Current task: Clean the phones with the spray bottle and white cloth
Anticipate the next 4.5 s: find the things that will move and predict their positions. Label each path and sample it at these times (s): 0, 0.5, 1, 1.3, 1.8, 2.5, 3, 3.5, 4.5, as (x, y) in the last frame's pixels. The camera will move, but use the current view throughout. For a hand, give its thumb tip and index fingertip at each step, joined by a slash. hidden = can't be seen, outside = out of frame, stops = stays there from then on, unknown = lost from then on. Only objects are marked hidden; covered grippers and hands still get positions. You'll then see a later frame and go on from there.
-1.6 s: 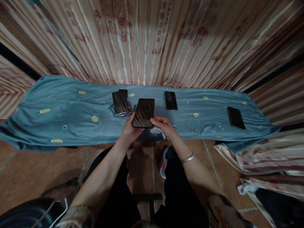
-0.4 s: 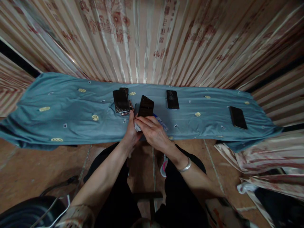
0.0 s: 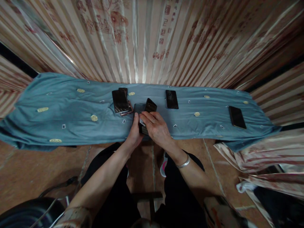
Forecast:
dark blue smartphone: (148, 115) (152, 122) (151, 119) (150, 117) (144, 115) (135, 111) (137, 112) (144, 111) (149, 121)
small white cloth: (141, 120) (152, 111) (157, 108) (158, 110) (150, 116) (141, 127) (133, 131) (140, 123) (152, 112)
left hand: (138, 112)/(147, 116) (150, 119)/(154, 117) (151, 117)/(155, 115) (147, 115)/(152, 113) (140, 112)/(145, 111) (129, 110)/(138, 111) (131, 111)/(139, 111) (137, 113)/(142, 114) (148, 118)/(149, 114)
right hand: (145, 122)/(138, 116) (157, 110)/(150, 103) (160, 108)/(156, 102) (161, 110)/(157, 104) (153, 115)/(149, 110) (143, 126)/(140, 121) (137, 130)/(131, 124) (142, 121)/(138, 115) (155, 110)/(152, 107)

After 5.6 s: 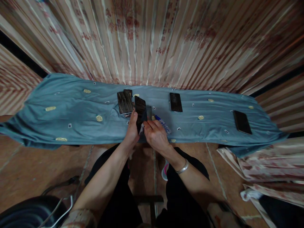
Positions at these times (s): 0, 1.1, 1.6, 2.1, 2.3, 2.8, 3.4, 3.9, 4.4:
dark blue smartphone: (141, 113) (141, 113) (144, 113) (153, 120) (155, 122) (158, 126) (155, 122) (148, 120) (147, 119)
small white cloth: (142, 128) (153, 123) (154, 123) (155, 119) (157, 116) (165, 114) (165, 113) (158, 117) (152, 120)
left hand: (137, 111)/(140, 108) (136, 112)/(135, 105) (150, 117)/(145, 110) (156, 124)/(155, 117) (159, 126)/(157, 118) (163, 131)/(163, 123) (156, 124)/(159, 123) (143, 113)/(153, 115) (141, 111)/(149, 115)
right hand: (145, 127)/(142, 123) (151, 120)/(149, 119) (153, 120)/(149, 116) (157, 119)/(151, 112) (160, 117)/(153, 109) (167, 112)/(160, 105) (163, 109)/(160, 110) (157, 113)/(153, 112) (156, 118)/(150, 113)

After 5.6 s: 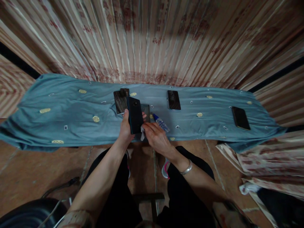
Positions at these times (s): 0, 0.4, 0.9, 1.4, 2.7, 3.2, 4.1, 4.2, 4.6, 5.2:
dark blue smartphone: (135, 115) (135, 115) (138, 115) (143, 116) (151, 127) (149, 125) (139, 119) (138, 119) (133, 116) (131, 114)
small white cloth: (143, 133) (138, 138) (137, 137) (141, 130) (153, 117) (152, 119) (145, 126) (144, 127) (142, 132) (139, 134)
left hand: (126, 108)/(140, 110) (123, 109)/(140, 111) (124, 111)/(145, 113) (136, 113)/(145, 116) (144, 120)/(156, 123) (142, 116)/(153, 119) (130, 111)/(141, 114) (129, 110)/(142, 115) (124, 108)/(139, 111) (119, 107)/(136, 108)
right hand: (146, 131)/(139, 126) (141, 136)/(133, 131) (140, 137)/(130, 132) (144, 129)/(135, 123) (157, 115)/(151, 110) (155, 117)/(150, 112) (148, 125)/(143, 119) (148, 126)/(141, 121) (146, 130)/(139, 124) (142, 132)/(136, 127)

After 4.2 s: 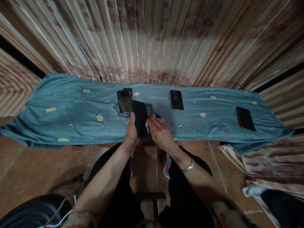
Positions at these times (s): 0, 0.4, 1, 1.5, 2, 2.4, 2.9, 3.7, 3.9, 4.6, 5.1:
dark blue smartphone: (141, 118) (137, 116) (134, 114) (137, 114) (145, 119) (151, 124) (155, 127) (155, 127) (155, 127) (147, 122) (142, 117)
small white cloth: (147, 127) (145, 131) (142, 134) (140, 136) (145, 126) (150, 121) (155, 117) (158, 115) (158, 115) (150, 120) (146, 126)
left hand: (132, 110)/(145, 114) (127, 108)/(142, 111) (122, 107)/(139, 107) (124, 109)/(143, 110) unknown
right hand: (151, 126)/(144, 120) (149, 130)/(142, 124) (145, 132)/(139, 127) (143, 134)/(136, 129) (148, 126)/(143, 122) (153, 119)/(148, 117) (157, 115)/(153, 113) (162, 112)/(157, 110) (161, 113)/(156, 110) (154, 120)/(148, 114) (150, 126)/(143, 122)

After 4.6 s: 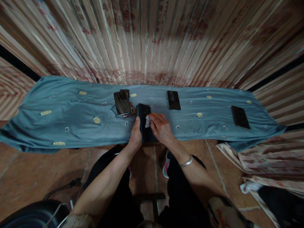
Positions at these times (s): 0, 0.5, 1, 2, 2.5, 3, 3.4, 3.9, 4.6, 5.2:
dark blue smartphone: (145, 123) (139, 119) (137, 117) (138, 117) (143, 117) (149, 120) (153, 127) (152, 124) (147, 124) (143, 122)
small white cloth: (147, 121) (143, 127) (142, 133) (140, 133) (140, 132) (147, 126) (150, 116) (156, 110) (156, 111) (151, 112)
left hand: (137, 115)/(146, 117) (131, 112)/(141, 116) (127, 112)/(143, 114) (129, 110)/(144, 116) (136, 113)/(145, 115) (143, 118)/(147, 118) (149, 120)/(154, 118) (149, 118)/(151, 117) (140, 114)/(152, 117) (134, 114)/(145, 114)
right hand: (152, 121)/(145, 115) (147, 127)/(140, 123) (146, 132)/(139, 128) (144, 133)/(137, 128) (146, 131)/(137, 125) (150, 124)/(142, 119) (156, 115)/(148, 106) (160, 111)/(153, 105) (155, 110)/(153, 111) (150, 115)/(149, 116)

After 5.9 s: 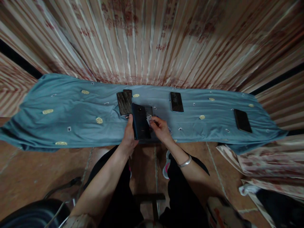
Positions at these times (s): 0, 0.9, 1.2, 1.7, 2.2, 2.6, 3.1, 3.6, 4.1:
dark blue smartphone: (141, 121) (137, 120) (139, 120) (143, 119) (149, 123) (154, 128) (154, 129) (153, 128) (150, 126)
small white cloth: (150, 119) (144, 136) (138, 136) (139, 137) (146, 126) (154, 116) (161, 116) (158, 115) (155, 116)
left hand: (131, 115)/(144, 114) (127, 114)/(141, 112) (129, 114)/(146, 114) (132, 115)/(145, 111) (142, 117)/(148, 116) (154, 123)/(155, 119) (155, 122)/(155, 118) (150, 120)/(153, 118) (145, 119)/(151, 117)
right hand: (149, 121)/(147, 122) (148, 136)/(141, 130) (143, 138)/(137, 132) (144, 136)/(134, 131) (150, 126)/(142, 119) (159, 117)/(153, 111) (162, 115)/(157, 111) (161, 116)/(156, 110) (159, 118)/(154, 112)

